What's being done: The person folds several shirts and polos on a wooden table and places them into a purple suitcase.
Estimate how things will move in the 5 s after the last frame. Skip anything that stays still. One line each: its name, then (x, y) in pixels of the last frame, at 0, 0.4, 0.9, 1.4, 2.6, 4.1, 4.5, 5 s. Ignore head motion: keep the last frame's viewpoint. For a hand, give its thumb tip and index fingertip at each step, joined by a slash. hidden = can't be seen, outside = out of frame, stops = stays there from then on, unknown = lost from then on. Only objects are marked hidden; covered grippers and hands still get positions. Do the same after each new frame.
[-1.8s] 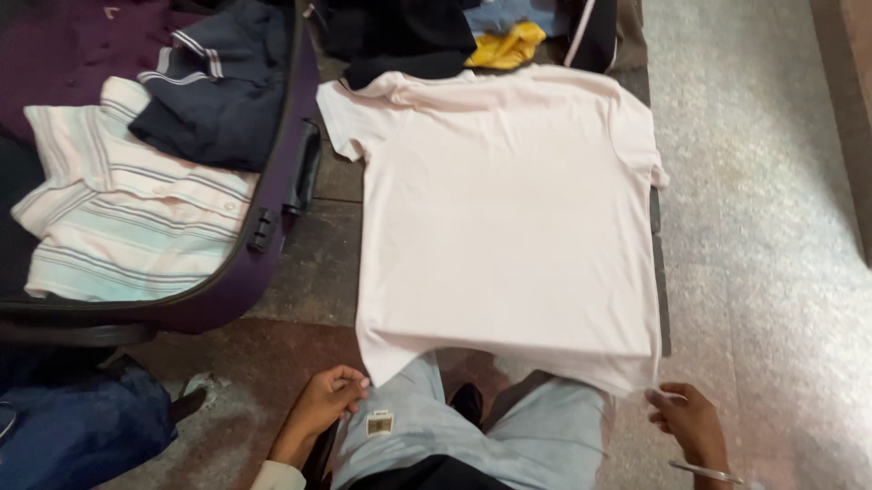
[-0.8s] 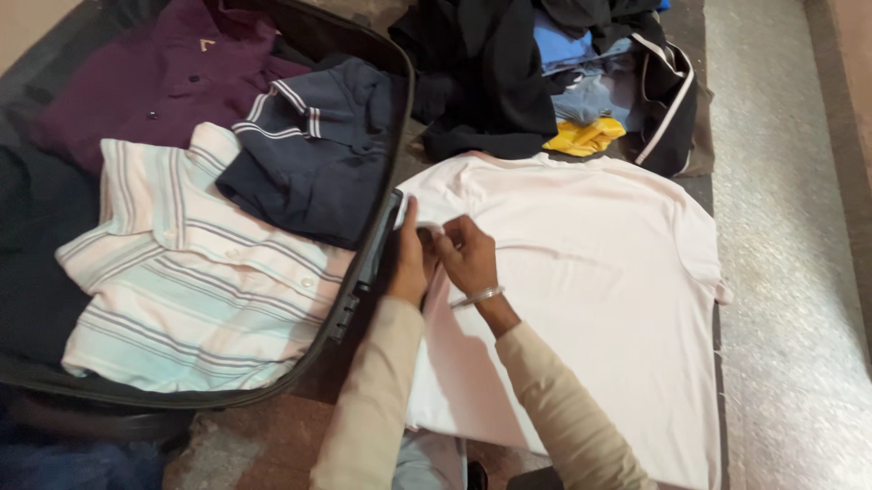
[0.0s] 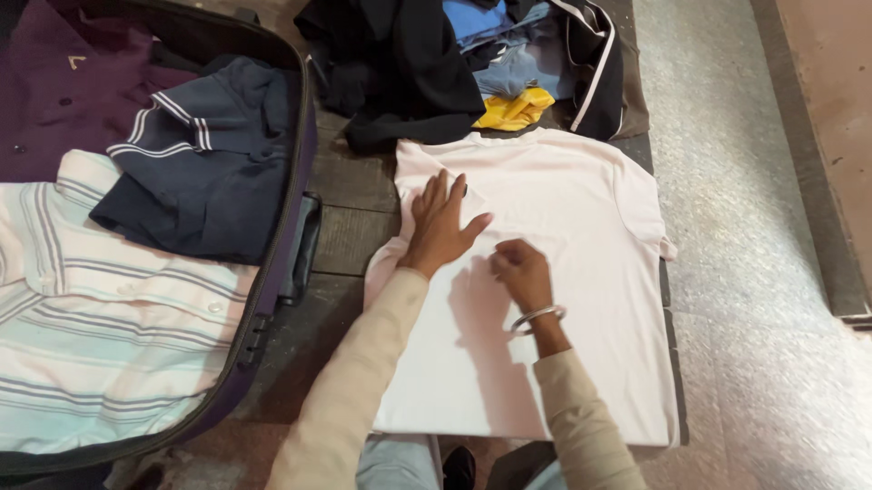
pale pink T-shirt: (529, 289) (526, 298) (533, 278) (522, 297) (525, 311) (502, 281) (509, 280) (526, 288)
left hand: (489, 225)/(459, 179) (411, 284)/(381, 245) (400, 256)/(384, 236) (422, 254)/(417, 230) (419, 258)/(415, 235) (381, 284)/(348, 255) (365, 417)/(341, 417) (449, 474)/(451, 443)
right hand: (498, 259)/(497, 254) (438, 188)/(443, 167) (411, 154)/(410, 126) (674, 233)/(687, 233) (618, 225)/(632, 202) (520, 152)/(517, 124) (383, 162)/(371, 153) (481, 146)/(486, 139)

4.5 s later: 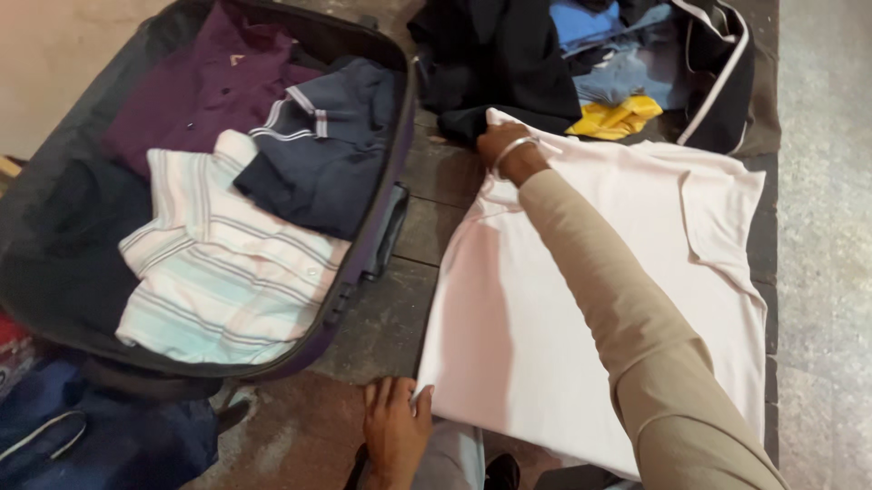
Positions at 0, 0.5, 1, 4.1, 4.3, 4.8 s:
pale pink T-shirt: (599, 293) (615, 305) (638, 318) (663, 302) (663, 302) (670, 304)
left hand: (430, 391)/(408, 385) (498, 469)/(507, 439) outside/(574, 468) (523, 371)/(512, 361) (601, 320)/(589, 312) (772, 232)/(736, 196)
right hand: (489, 151)/(479, 141) (593, 149)/(600, 143) (610, 171)/(632, 152) (662, 155)/(685, 140) (737, 283)/(782, 287) (681, 466)/(730, 476)

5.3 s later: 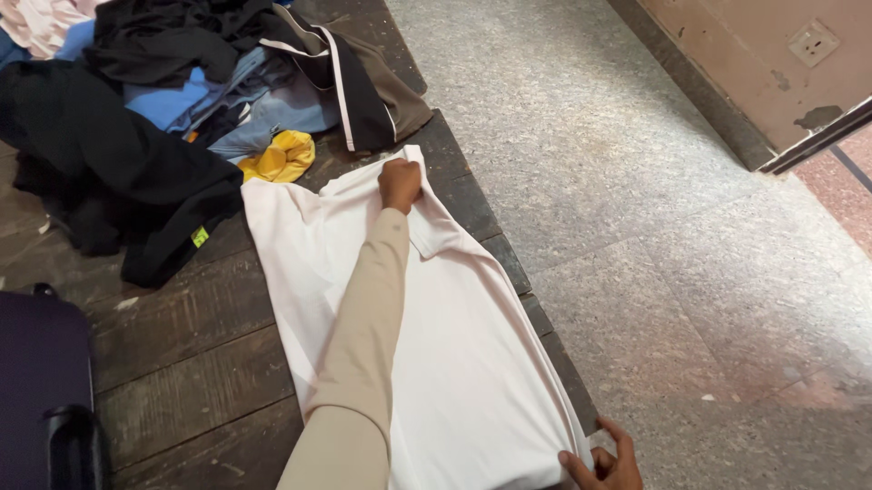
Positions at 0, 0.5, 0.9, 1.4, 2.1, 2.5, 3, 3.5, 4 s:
pale pink T-shirt: (416, 333) (389, 339) (379, 330) (373, 341) (369, 403) (365, 419) (354, 422) (351, 434) (360, 456)
left hand: (414, 164)/(415, 167) (353, 170)/(343, 170) (354, 196)/(320, 170) outside outside outside outside outside outside
right hand: (566, 452)/(601, 429) outside/(499, 472) outside/(531, 461) (511, 474)/(512, 463) (538, 488)/outside outside outside outside outside

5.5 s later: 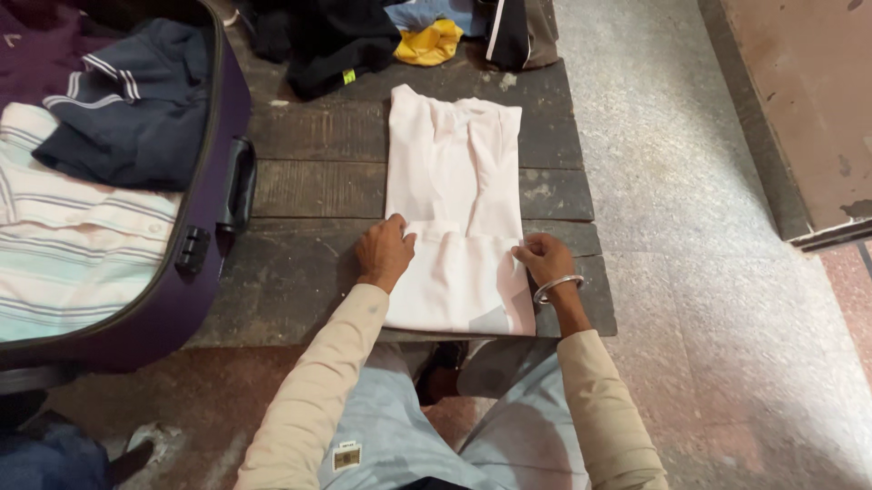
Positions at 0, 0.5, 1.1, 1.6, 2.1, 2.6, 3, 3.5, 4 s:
pale pink T-shirt: (456, 218) (456, 220) (454, 220) (457, 226) (452, 269) (471, 242) (465, 245) (465, 238) (472, 235)
left hand: (415, 237)/(402, 226) (394, 229)/(386, 231) (397, 331)/(411, 293) (390, 325)/(401, 295) (381, 344)/(386, 342) (420, 182)/(410, 156) (462, 247)/(454, 211) (424, 200)/(389, 175) (439, 187)/(421, 178)
right hand: (517, 252)/(528, 241) (524, 246)/(527, 243) (525, 343)/(503, 304) (525, 324)/(510, 301) (549, 331)/(536, 322) (531, 204)/(550, 179) (480, 242)/(494, 211) (507, 221)/(533, 202) (505, 215)/(520, 203)

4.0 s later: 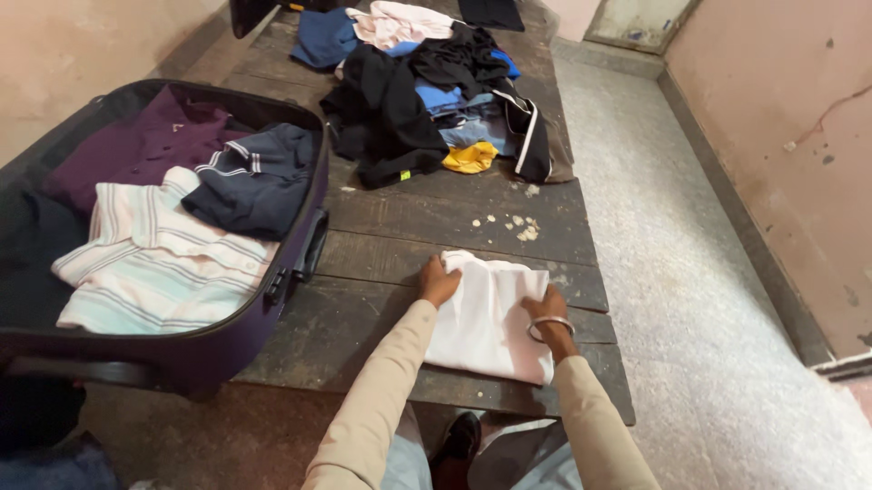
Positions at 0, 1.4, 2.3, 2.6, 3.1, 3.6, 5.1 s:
pale pink T-shirt: (490, 316) outside outside outside outside (28, 221) (20, 247)
left hand: (463, 270)/(447, 262) outside outside outside (93, 262)/(19, 223) (85, 263)/(28, 234) (321, 350)/(308, 313)
right hand: (522, 299)/(535, 289) (144, 166)/(107, 141) (9, 279)/outside (26, 303)/(2, 291) outside (39, 242)/(0, 203) (305, 183)/(299, 159)

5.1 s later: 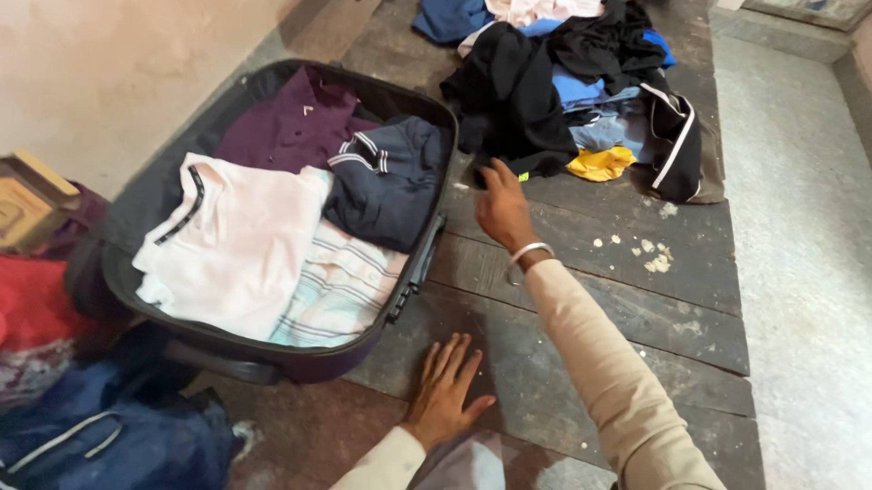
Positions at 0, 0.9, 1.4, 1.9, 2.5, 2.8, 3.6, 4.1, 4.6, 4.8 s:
black shirt with yellow label: (511, 102) (494, 234) (566, 305) (706, 348) (791, 339) (795, 345) (716, 401) (702, 423) (675, 436) (677, 436)
left hand: (494, 401)/(481, 355) (482, 396)/(467, 352) (673, 463)/(649, 387) outside outside (777, 378)/(754, 342) (834, 408)/(814, 289) (866, 395)/(850, 387) (819, 378)/(819, 366) (809, 367)/(815, 355)
right hand: (478, 199)/(476, 172) (556, 405)/(553, 367) (722, 472)/(735, 460) outside outside outside outside outside outside/(851, 378) outside/(842, 364)

